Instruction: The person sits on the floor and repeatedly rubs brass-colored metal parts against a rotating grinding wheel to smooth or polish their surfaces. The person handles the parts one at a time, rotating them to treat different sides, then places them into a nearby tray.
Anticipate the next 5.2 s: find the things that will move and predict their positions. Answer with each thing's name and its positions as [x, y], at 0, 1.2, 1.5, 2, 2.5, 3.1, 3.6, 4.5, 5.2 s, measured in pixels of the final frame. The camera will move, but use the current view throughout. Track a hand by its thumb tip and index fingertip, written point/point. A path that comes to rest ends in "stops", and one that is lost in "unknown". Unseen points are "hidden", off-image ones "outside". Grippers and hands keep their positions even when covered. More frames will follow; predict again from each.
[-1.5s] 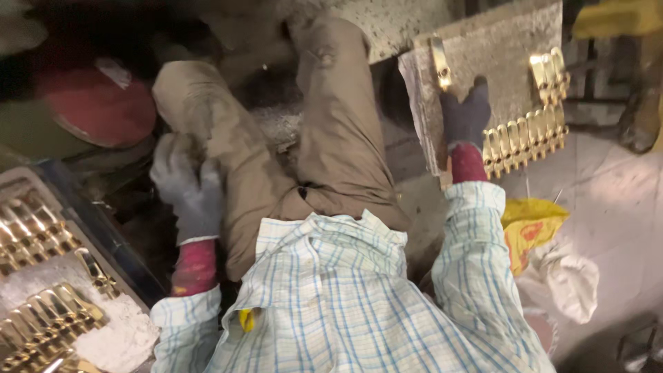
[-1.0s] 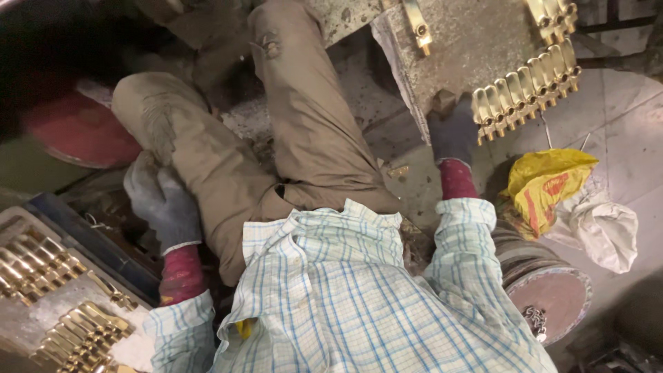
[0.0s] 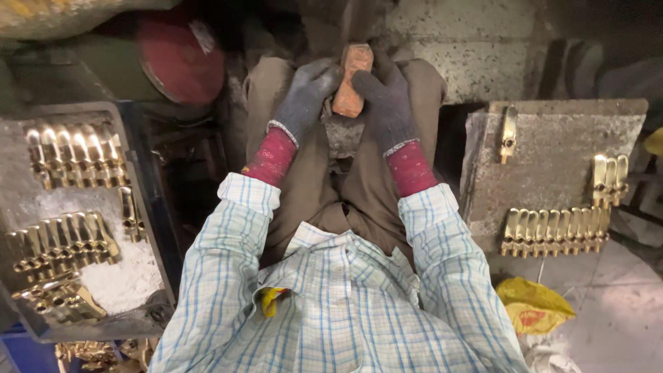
orange-brown polishing compound bar: [352, 80] [500, 197] stops
brass tap body: [600, 179] [600, 179] [600, 179] [599, 178] [457, 114] [334, 70] [343, 56] [338, 54] [369, 125]
left hand: [334, 74]/[340, 76] [260, 109]/[253, 89] [245, 96]/[250, 85] [262, 113]/[257, 93] [300, 90]/[308, 69] [303, 33]/[322, 44] [307, 22]/[323, 34] [301, 47]/[311, 59] [338, 112]/[349, 107]
right hand: [361, 77]/[361, 49] [549, 188]/[587, 188] [579, 193]/[614, 192] [576, 189]/[590, 190] [480, 155]/[474, 137] [356, 92]/[352, 81] [350, 84]/[355, 58] [339, 78]/[349, 80] [391, 143]/[389, 126]

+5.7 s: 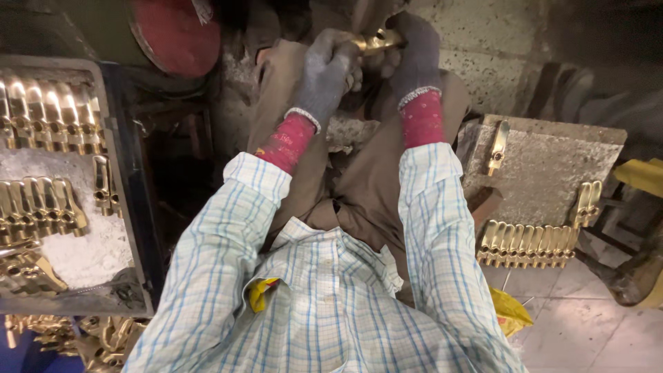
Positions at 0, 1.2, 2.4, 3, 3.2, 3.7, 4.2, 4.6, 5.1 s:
brass tap body: [377, 42] [370, 48] [368, 63] [348, 58] [360, 58] [356, 45] [351, 47] [354, 44] [365, 49]
left hand: [353, 48]/[357, 46] [340, 38]/[360, 47] [345, 40]/[353, 53] [323, 33]/[336, 38] [333, 35]/[349, 40] [361, 60]/[354, 44] [344, 37]/[351, 48] [346, 33]/[352, 46] [348, 33]/[357, 38]
right hand: [390, 46]/[392, 23] [389, 64]/[391, 44] [357, 72]/[357, 60] [356, 80]/[351, 84] [360, 91]/[366, 79] [362, 65]/[370, 50] [359, 67]/[369, 51] [372, 69]/[375, 54] [346, 94]/[363, 53]

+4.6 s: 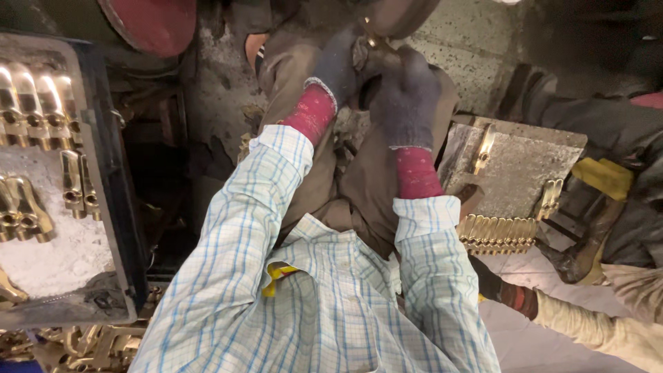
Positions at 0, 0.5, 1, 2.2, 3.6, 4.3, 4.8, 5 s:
brass tap body: [373, 38] [388, 47] [369, 35] [392, 95] [385, 44] [358, 36] [356, 37] [353, 39]
left hand: [361, 24]/[367, 39] [365, 26]/[375, 32] [357, 24]/[361, 28] [336, 87]/[356, 72] [354, 41]/[359, 23] [337, 29]/[343, 29] [331, 21]/[335, 35] [336, 23]/[338, 36]
right hand: [394, 68]/[398, 53] [370, 94]/[393, 54] [385, 61]/[396, 45] [418, 101]/[417, 93] [382, 63]/[407, 38] [364, 56]/[382, 45] [363, 56]/[381, 40] [367, 51]/[383, 40]

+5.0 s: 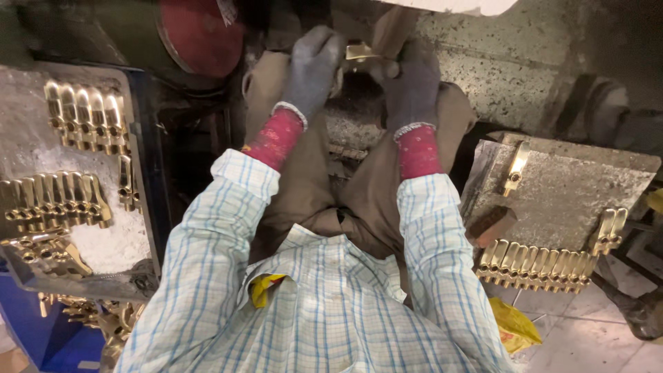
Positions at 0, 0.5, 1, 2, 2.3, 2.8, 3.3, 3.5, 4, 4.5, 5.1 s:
brass tap body: [360, 52] [379, 112] [382, 104] [385, 77] [389, 91] [388, 83] [376, 82] [378, 73] [370, 93] [375, 75] [384, 70]
left hand: [339, 38]/[343, 50] [338, 116]/[347, 110] [373, 69]/[383, 78] [361, 50]/[373, 45] [370, 58]/[390, 62] [375, 58]/[385, 66] [369, 57]/[380, 58] [370, 64]/[377, 54] [366, 73]/[375, 75] [361, 50]/[370, 56] [372, 57]/[379, 44]
right hand: [378, 63]/[395, 51] [366, 123]/[363, 99] [366, 145]/[372, 125] [382, 102]/[389, 77] [387, 126]/[399, 94] [374, 127]/[384, 116] [377, 97]/[373, 109] [381, 90]/[368, 91] [364, 130]/[357, 132] [365, 106]/[368, 119] [358, 112]/[362, 119]

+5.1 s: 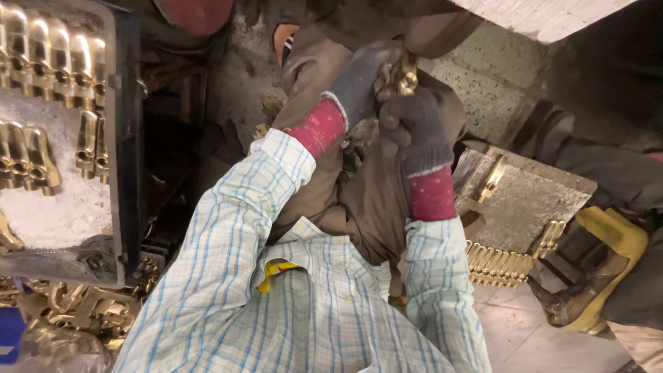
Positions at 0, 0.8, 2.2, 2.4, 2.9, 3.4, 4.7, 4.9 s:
brass tap body: [407, 76] [400, 73] [381, 136] [381, 155] [346, 156] [80, 117] [44, 102] [44, 102]
left hand: [389, 58]/[396, 47] [379, 80]/[384, 58] [378, 70]/[393, 88] [386, 101]/[397, 96] [334, 129]/[343, 126] [80, 104]/[69, 94] [39, 183]/[33, 169] [62, 196]/[62, 179]
right hand: [384, 113]/[387, 121] [407, 98]/[397, 99] [357, 191]/[359, 170] [369, 195]/[360, 175] [322, 206]/[325, 185] [253, 191]/[247, 173] [255, 185]/[258, 189] [257, 187]/[257, 190]

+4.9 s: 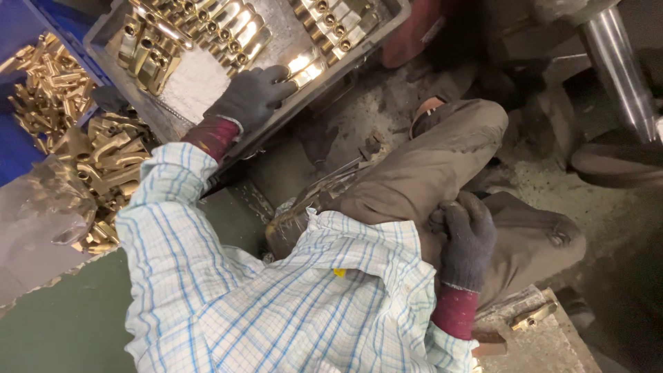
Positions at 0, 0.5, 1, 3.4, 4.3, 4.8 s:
orange-brown polishing compound bar: [490, 344] [490, 344] [490, 344] [541, 249] [561, 192] [575, 290]
left hand: [282, 98]/[293, 88] [283, 92]/[290, 87] [286, 91]/[294, 86] [492, 184]/[509, 167] [518, 186]/[552, 170] [512, 174]/[529, 163]
right hand: [450, 203]/[446, 205] [448, 206]/[444, 207] [450, 207]/[450, 203] [577, 294]/[562, 270] [620, 210]/[603, 201] [639, 341]/[648, 330]

